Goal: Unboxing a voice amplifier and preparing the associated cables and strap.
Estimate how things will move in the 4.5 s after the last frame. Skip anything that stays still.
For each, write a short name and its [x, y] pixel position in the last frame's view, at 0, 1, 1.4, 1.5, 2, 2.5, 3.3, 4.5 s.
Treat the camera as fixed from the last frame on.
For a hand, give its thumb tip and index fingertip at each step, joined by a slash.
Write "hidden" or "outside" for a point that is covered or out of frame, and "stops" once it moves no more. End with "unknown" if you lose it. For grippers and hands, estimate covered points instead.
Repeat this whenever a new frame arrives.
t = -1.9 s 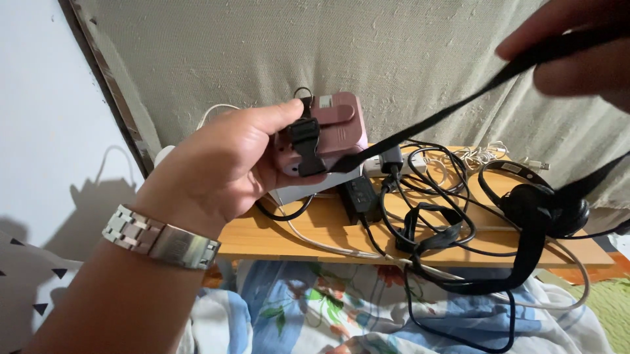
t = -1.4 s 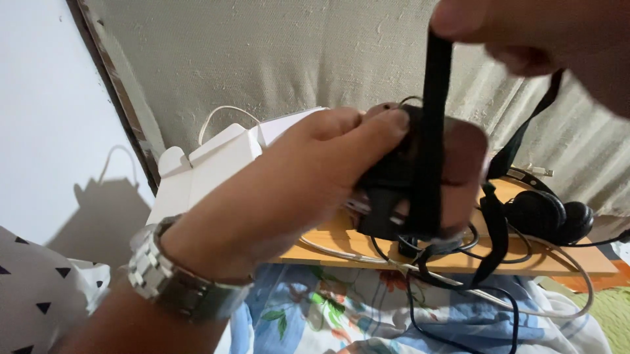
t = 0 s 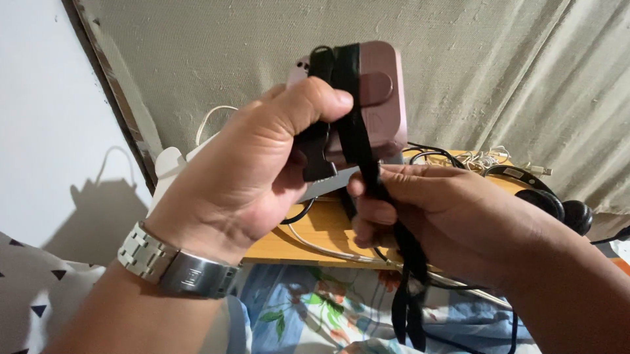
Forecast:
pink voice amplifier: [349, 104] [330, 98] [357, 137] [358, 142] [311, 111] [303, 111] [358, 137] [301, 94]
black strap with buckle: [360, 148] [344, 135] [353, 171] [352, 175] [320, 150] [316, 148] [366, 132] [254, 112]
left hand: [341, 94]/[363, 96] [332, 97]/[344, 94] [361, 130]/[359, 118] [365, 139]/[367, 130] [323, 110]/[333, 97] [320, 111]/[301, 83] [372, 165]/[352, 110] [252, 74]/[302, 76]
right hand: [382, 168]/[360, 192] [380, 154]/[366, 166] [370, 181]/[368, 214] [371, 186]/[370, 218] [383, 207]/[384, 228] [406, 197]/[396, 200] [473, 102]/[443, 89] unknown

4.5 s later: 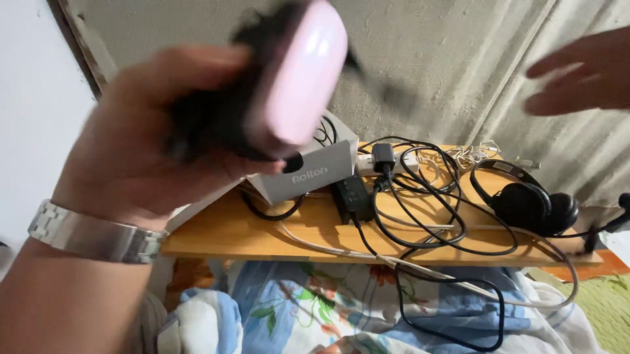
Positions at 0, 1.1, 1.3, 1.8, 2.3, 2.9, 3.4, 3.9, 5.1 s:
pink voice amplifier: [276, 84] [304, 74] [292, 68] [257, 45] [306, 67] [302, 82] [224, 63] outside [110, 36]
black strap with buckle: [226, 103] [301, 90] [289, 83] [242, 75] [294, 89] [301, 92] [254, 94] [263, 96] [207, 123]
left hand: [219, 62]/[279, 65] [279, 45]/[313, 47] [266, 38]/[297, 35] outside/[273, 18] [263, 47]/[310, 58] [285, 56]/[309, 58] [235, 54]/[225, 38] outside outside/[77, 1]

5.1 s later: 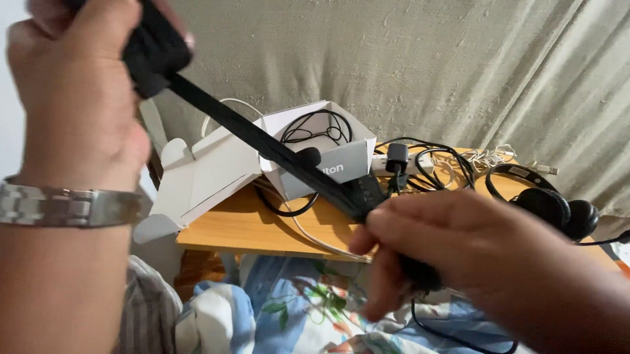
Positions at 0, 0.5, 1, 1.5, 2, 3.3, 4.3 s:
pink voice amplifier: [148, 34] [311, 108] [437, 178] [439, 148] [391, 113] [345, 120] [393, 171]
black strap with buckle: [236, 123] [380, 104] [445, 156] [410, 170] [383, 127] [356, 149] [394, 179]
left hand: outside [326, 125]/[298, 92] [421, 143]/[443, 145] [410, 108]/[451, 123] [382, 73]/[410, 95] [363, 108]/[343, 94] [392, 133]/[382, 149]
right hand: [394, 210]/[379, 242] [609, 71]/[597, 96] outside [475, 95]/[470, 112] [428, 124]/[387, 113] [358, 214]/[334, 237] [442, 102]/[421, 120]

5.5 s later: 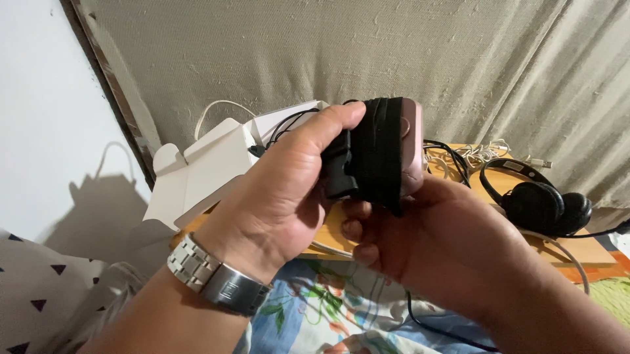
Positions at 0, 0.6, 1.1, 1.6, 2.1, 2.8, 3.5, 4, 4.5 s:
pink voice amplifier: [376, 149] [384, 222] [391, 207] [379, 173] [375, 157] [370, 148] [398, 161] [404, 155] [408, 157]
black strap with buckle: [372, 152] [384, 218] [386, 199] [363, 180] [368, 160] [378, 148] [397, 163] [404, 152] [409, 156]
left hand: [350, 106]/[376, 134] [397, 166]/[424, 229] [382, 127]/[424, 202] [364, 136]/[390, 166] [358, 110]/[382, 137] [352, 108]/[344, 106] [389, 148]/[359, 149] [379, 148]/[366, 159] [365, 149]/[382, 149]
right hand: [401, 173]/[362, 183] [480, 39]/[456, 63] [475, 46]/[455, 54] [426, 154]/[403, 162] [404, 184]/[376, 185] [387, 191]/[356, 189] [418, 161]/[389, 170] [418, 167]/[386, 173] [428, 164]/[395, 168]

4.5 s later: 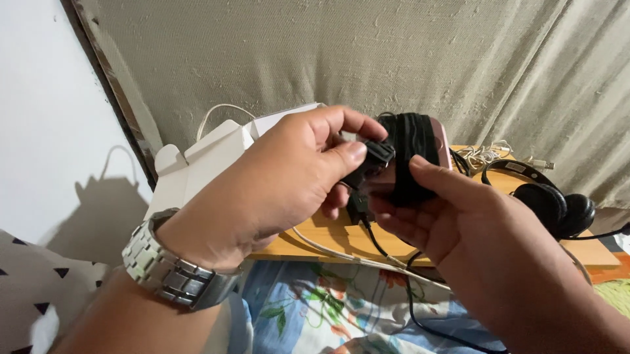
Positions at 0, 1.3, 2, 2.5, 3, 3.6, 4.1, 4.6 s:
pink voice amplifier: [406, 157] [403, 165] [422, 140] [418, 171] [420, 193] [388, 190] [388, 188] [363, 191]
black strap with buckle: [406, 155] [408, 156] [420, 135] [408, 171] [414, 190] [388, 180] [394, 181] [375, 180]
left hand: [361, 149]/[378, 148] [364, 157]/[374, 141] [396, 157]/[362, 153] [381, 162]/[364, 151] [379, 155]/[377, 141] [387, 136]/[397, 163] [393, 114]/[404, 143] [380, 119]/[377, 154]
right hand: [425, 163]/[393, 168] [434, 147]/[406, 157] [434, 155]/[401, 157] [431, 162]/[405, 165] [453, 159]/[420, 171] [404, 176]/[387, 179] [435, 191]/[424, 161] [474, 157]/[439, 134]

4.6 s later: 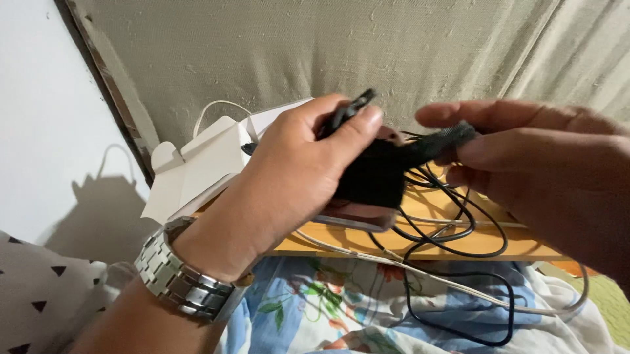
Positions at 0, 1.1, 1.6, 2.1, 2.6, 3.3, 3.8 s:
pink voice amplifier: [362, 183] [386, 169] [361, 183] [361, 193] [360, 203] [372, 195] [365, 178]
black strap with buckle: [374, 172] [391, 152] [385, 171] [380, 171] [379, 187] [385, 174] [370, 162]
left hand: [379, 110]/[376, 146] [358, 99]/[388, 126] [374, 127]/[371, 142] [373, 140]/[358, 144] [367, 160]/[359, 154] [366, 116]/[382, 145] [349, 102]/[369, 132]
right hand: [473, 149]/[439, 126] [526, 39]/[511, 10] [450, 96]/[431, 50] [405, 115]/[401, 92] [368, 141]/[367, 130] [431, 130]/[421, 137] [430, 168]/[419, 171]

